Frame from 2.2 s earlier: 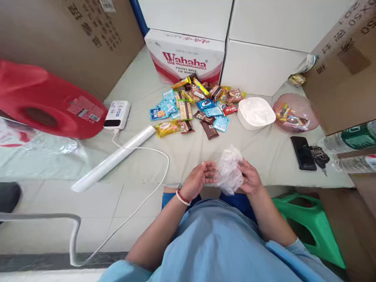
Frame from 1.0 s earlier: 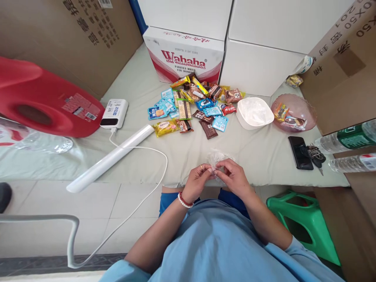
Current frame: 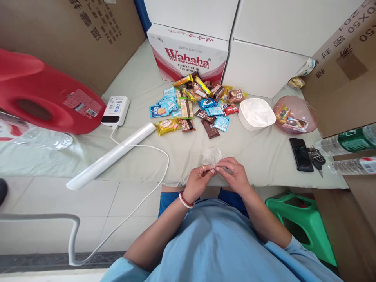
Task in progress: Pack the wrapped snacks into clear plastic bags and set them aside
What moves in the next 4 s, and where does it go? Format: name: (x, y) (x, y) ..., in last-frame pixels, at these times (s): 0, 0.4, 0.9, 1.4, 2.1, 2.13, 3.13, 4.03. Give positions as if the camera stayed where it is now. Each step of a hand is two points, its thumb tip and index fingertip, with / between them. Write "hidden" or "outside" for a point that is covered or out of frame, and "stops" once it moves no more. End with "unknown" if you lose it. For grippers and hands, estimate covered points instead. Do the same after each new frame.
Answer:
clear plastic sheet: (213, 159) (225, 159) (223, 165) (215, 170) (213, 161) (215, 163) (222, 172) (230, 162)
left hand: (218, 170)/(219, 171) (199, 164)/(198, 167) (196, 165)/(195, 166) (191, 172)/(186, 169) unknown
right hand: (217, 169)/(216, 165) (241, 158)/(242, 158) (239, 161)/(245, 145) (235, 158)/(233, 158) (233, 146)/(236, 146) (232, 147)/(235, 147) (248, 148)/(249, 148) (230, 186)/(221, 186)

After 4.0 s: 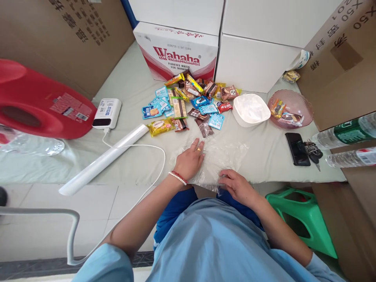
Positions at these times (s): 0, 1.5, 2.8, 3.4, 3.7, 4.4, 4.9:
clear plastic sheet: (219, 161) (194, 166) stops
dark brown snack packets: (203, 124) (202, 121) (204, 124) (222, 156) (224, 152) (205, 165) (212, 161)
left hand: (203, 154)/(203, 143) (200, 173)/(197, 157) (198, 178)/(195, 162) (198, 168)/(195, 152) (198, 178)/(191, 156) stops
right hand: (226, 184)/(217, 184) (205, 115)/(210, 118) (204, 130)/(209, 124) (223, 162)/(224, 156) (224, 160)/(227, 153) (207, 174)/(210, 161) (215, 168)/(214, 157)

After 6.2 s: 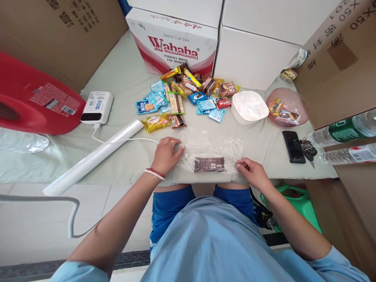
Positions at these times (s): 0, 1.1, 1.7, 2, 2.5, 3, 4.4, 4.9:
clear plastic sheet: (210, 155) (208, 157) (210, 167) (211, 166) (216, 160) (204, 159) (222, 160) (258, 141)
dark brown snack packets: (209, 164) (205, 161) (208, 165) (206, 165) (214, 161) (203, 160) (219, 161) (253, 142)
left hand: (183, 147)/(182, 145) (206, 169)/(209, 167) (184, 154)/(175, 145) (192, 165)/(189, 168) (207, 170)/(215, 165) (207, 171)/(213, 164) (219, 168)/(213, 159) (218, 166)/(212, 157)
right hand: (238, 165)/(237, 165) (212, 165)/(210, 166) (213, 178)/(209, 176) (213, 174)/(204, 168) (228, 162)/(226, 155) (212, 159)/(211, 161) (225, 165)/(225, 160) (258, 147)/(259, 140)

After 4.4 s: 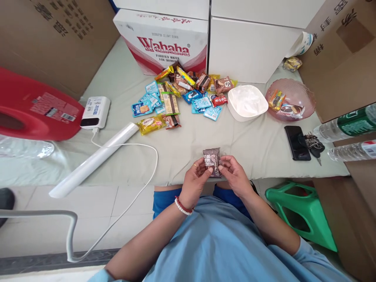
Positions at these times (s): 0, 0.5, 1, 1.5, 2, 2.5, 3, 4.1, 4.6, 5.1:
clear plastic sheet: (211, 161) (245, 141) (279, 106) (284, 106) (290, 107) stops
clear plastic sheet: hidden hidden hidden hidden (252, 101) (196, 157) (195, 165) (213, 164) (212, 169) (212, 156)
dark brown snack packets: (211, 161) (245, 141) (279, 106) (284, 106) (290, 107) stops
left hand: (212, 168)/(207, 159) (211, 167)/(206, 157) (190, 165)/(193, 159) (179, 160)/(184, 158) (176, 160)/(182, 158) (191, 158)/(198, 154) (189, 160)/(192, 160) (204, 172)/(201, 174) (205, 170)/(204, 171) (173, 150)/(172, 153)
right hand: (219, 166)/(220, 160) (254, 145)/(256, 138) (279, 109)/(278, 107) (269, 89)/(264, 88) (258, 96)/(258, 96) (209, 161)/(206, 157) (221, 166)/(218, 163) (225, 162)/(223, 160) (210, 164)/(213, 165) (236, 160)/(236, 157)

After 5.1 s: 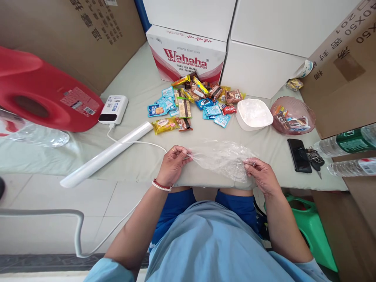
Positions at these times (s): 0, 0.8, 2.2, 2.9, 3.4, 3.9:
clear plastic sheet: (222, 159) (213, 157) (228, 167) (221, 162) (229, 161) (225, 155)
left hand: (188, 150)/(185, 153) (199, 155)/(193, 152) (205, 166)/(210, 155) (200, 168)/(201, 154) (208, 162)/(210, 152) (206, 147)/(205, 134)
right hand: (245, 165)/(244, 163) (225, 152)/(223, 152) (249, 157)/(248, 159) (243, 177)/(237, 164) (212, 174)/(210, 160) (215, 174)/(212, 159)

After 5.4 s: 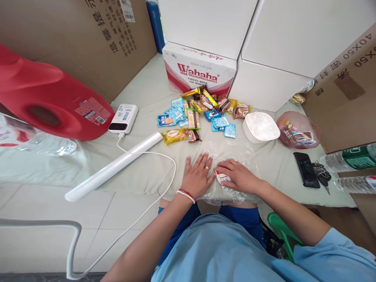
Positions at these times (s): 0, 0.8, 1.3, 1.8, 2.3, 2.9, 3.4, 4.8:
clear plastic sheet: (226, 171) (226, 171) (226, 171) (226, 171) (226, 171) (226, 171) (226, 171) (226, 163)
red and white snack packet: (223, 177) (232, 172) (232, 172) (232, 172) (232, 172) (230, 174) (223, 168) (231, 172)
orange and brown snack packet: hidden hidden hidden (223, 94) (231, 167) (232, 171) (227, 166) (231, 167)
left hand: (216, 173)/(213, 157) (219, 178)/(212, 157) (219, 178)/(212, 157) (219, 178)/(212, 157) (218, 177)/(213, 157) (218, 176)/(213, 157) (217, 176)/(213, 156) (203, 169)/(201, 173)
right hand: (221, 182)/(214, 168) (222, 116)/(218, 103) unknown

